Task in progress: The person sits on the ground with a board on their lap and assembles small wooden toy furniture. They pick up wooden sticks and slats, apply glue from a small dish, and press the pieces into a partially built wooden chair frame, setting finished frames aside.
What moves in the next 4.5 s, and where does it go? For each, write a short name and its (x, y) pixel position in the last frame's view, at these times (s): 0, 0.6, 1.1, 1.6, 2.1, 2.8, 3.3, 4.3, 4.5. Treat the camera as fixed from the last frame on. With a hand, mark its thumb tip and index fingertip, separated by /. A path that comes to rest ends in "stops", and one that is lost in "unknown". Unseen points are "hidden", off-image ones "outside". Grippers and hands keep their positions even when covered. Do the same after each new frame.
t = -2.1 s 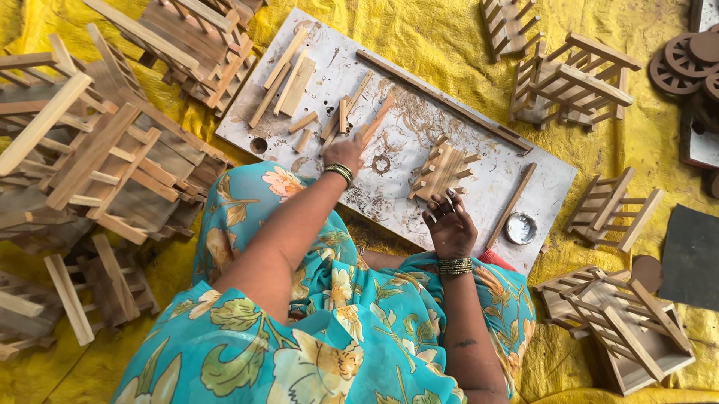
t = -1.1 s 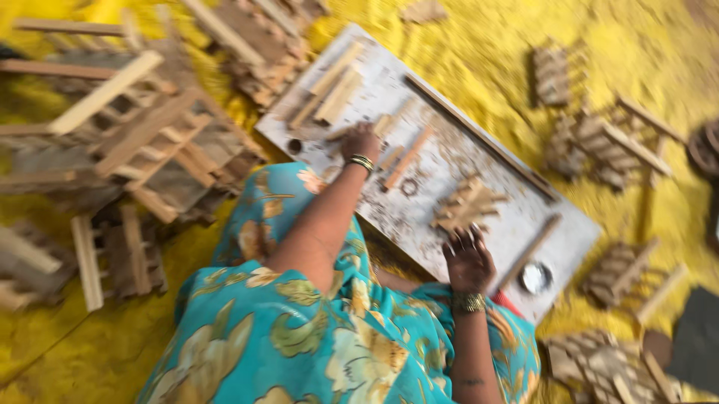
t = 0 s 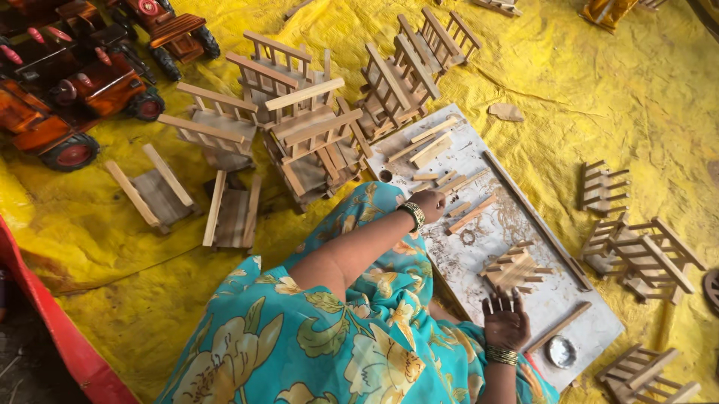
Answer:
long reddish wooden stick: (473, 214) (473, 214) (472, 216) (464, 263) (432, 289) (526, 321) (477, 237) outside outside
left hand: (444, 207)/(443, 206) (451, 231)/(449, 227) (450, 232)/(448, 222) (418, 258)/(420, 260) (375, 277)/(383, 279) (250, 227)/(261, 219) (54, 145)/(59, 147) (130, 193)/(126, 171) (131, 198)/(127, 176)
right hand: (528, 307)/(518, 283) (525, 323)/(519, 301) (522, 320)/(517, 300) (521, 305)/(532, 283) (481, 311)/(483, 287) (548, 340)/(562, 306) (465, 227)/(469, 193) outside outside

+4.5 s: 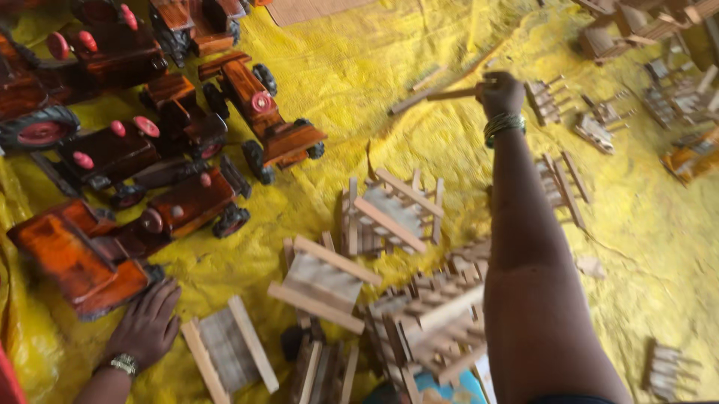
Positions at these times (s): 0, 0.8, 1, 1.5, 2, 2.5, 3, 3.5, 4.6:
long reddish wooden stick: (466, 92) (446, 87) (455, 73) (444, 80) (447, 78) (458, 82) (432, 61) (396, 103) (392, 85)
plain wooden stick: (411, 101) (411, 101) (356, 131) (354, 132) (354, 132) (354, 132) (354, 132) (354, 132) (422, 88)
plain wooden stick: (426, 77) (426, 77) (426, 77) (426, 77) (426, 77) (426, 77) (384, 73) (337, 101) (424, 100)
left hand: (177, 317)/(178, 287) (171, 340)/(173, 305) (171, 343)/(174, 307) (172, 341)/(175, 307) (172, 343)/(175, 308) (171, 339)/(172, 308) (172, 344)/(175, 308) (176, 340)/(177, 308) (173, 328)/(176, 295)
right hand: (483, 79)/(483, 66) (449, 78)/(445, 69) (458, 58)/(456, 54) (438, 79)/(439, 68) (452, 70)/(451, 59) (463, 73)/(456, 68) (436, 50)/(430, 55) (408, 91)/(404, 96) (425, 101)/(422, 93)

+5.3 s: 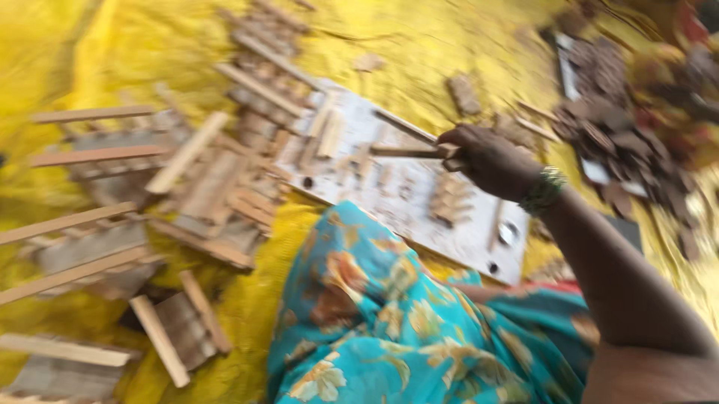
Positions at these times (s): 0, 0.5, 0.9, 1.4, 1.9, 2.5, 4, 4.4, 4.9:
long reddish wooden stick: (413, 153) (578, 172) (584, 210) (615, 245) outside (684, 290) (702, 302) (682, 280) (504, 190)
plain wooden stick: (313, 139) (509, 220) (505, 247) (534, 267) (665, 369) (598, 300) (603, 317) (589, 304) (459, 230)
plain wooden stick: (322, 147) (538, 234) (540, 264) (573, 288) (698, 394) (638, 320) (658, 339) (641, 321) (479, 234)
right hand: (448, 164)/(441, 147) (532, 215)/(535, 191) (552, 236)/(545, 216) (591, 260)/(589, 243) outside (662, 306)/(658, 289) (675, 317)/(674, 300) (654, 299)/(651, 281) (481, 214)/(474, 211)

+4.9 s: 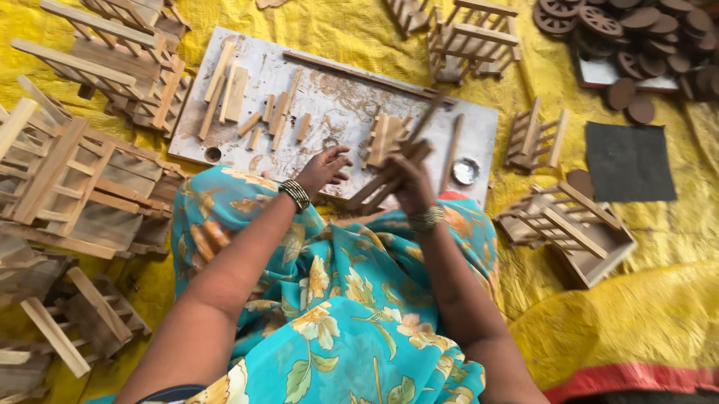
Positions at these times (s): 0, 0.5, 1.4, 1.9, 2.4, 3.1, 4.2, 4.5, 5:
long reddish wooden stick: (422, 123) (347, 138) (281, 98) (280, 111) stops
plain wooden stick: (382, 180) (349, 162) (344, 128) stops
plain wooden stick: (393, 183) (361, 161) (331, 184) (320, 146) (332, 135) stops
left hand: (350, 161)/(353, 153) (346, 182)/(332, 146) (290, 117)/(284, 98) (327, 155)/(318, 151) (344, 140)/(323, 113) (337, 156)/(325, 132) (311, 154)/(327, 134) (308, 158)/(326, 134) (341, 157)/(330, 130)
right hand: (398, 158)/(391, 155) (343, 163)/(336, 159) (338, 179)/(339, 160) (344, 180)/(351, 159) (328, 200)/(319, 189) (331, 207)/(322, 199) (335, 202)/(327, 194) stops

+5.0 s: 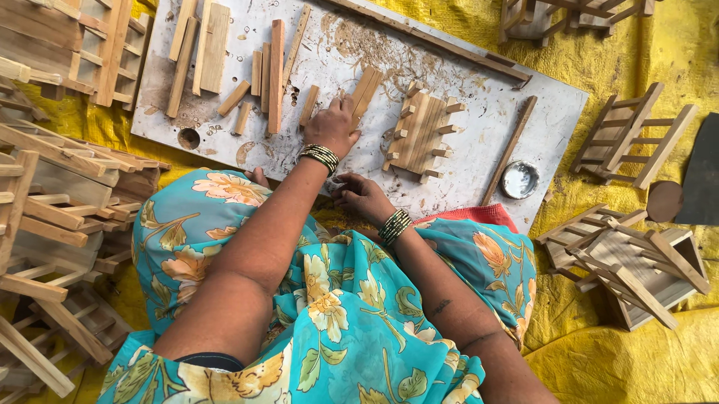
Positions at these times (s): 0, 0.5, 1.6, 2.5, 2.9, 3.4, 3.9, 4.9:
plain wooden stick: (363, 104) (341, 103) stops
plain wooden stick: (354, 102) (332, 102) (323, 102) (317, 83) (326, 82) (330, 84) (349, 86) (349, 89)
left hand: (359, 135)/(346, 98) (335, 126)/(317, 114) (322, 132)/(306, 113) (329, 121)/(321, 114) (336, 123)/(327, 115) (339, 127)/(331, 118) (348, 131)/(340, 121) (348, 132)/(340, 125)
right hand: (345, 193)/(335, 179) (345, 193)/(335, 177) (420, 177)/(415, 157) (519, 197)/(514, 163) (541, 197)/(532, 164) (491, 139)/(495, 109) (449, 103)/(428, 84) (438, 112)/(420, 83)

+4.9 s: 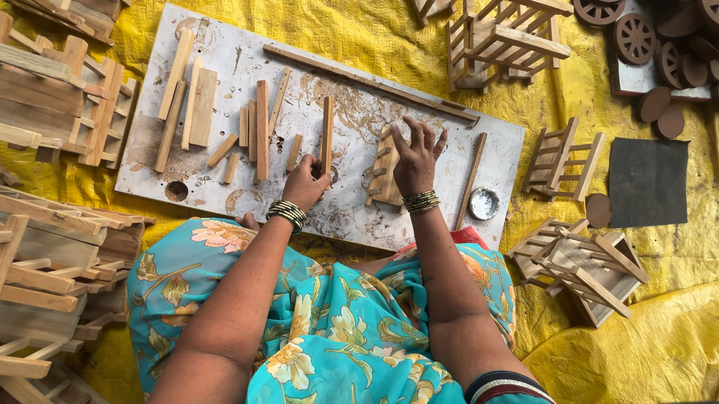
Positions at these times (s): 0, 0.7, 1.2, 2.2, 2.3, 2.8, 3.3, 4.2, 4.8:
right hand: (408, 151)/(391, 128) (420, 153)/(397, 135) (418, 166)/(392, 151) (418, 171)/(395, 146) (415, 172)/(391, 150) (413, 171)/(391, 152) (417, 169)/(394, 150) (420, 157)/(395, 142) (525, 191)/(514, 167)

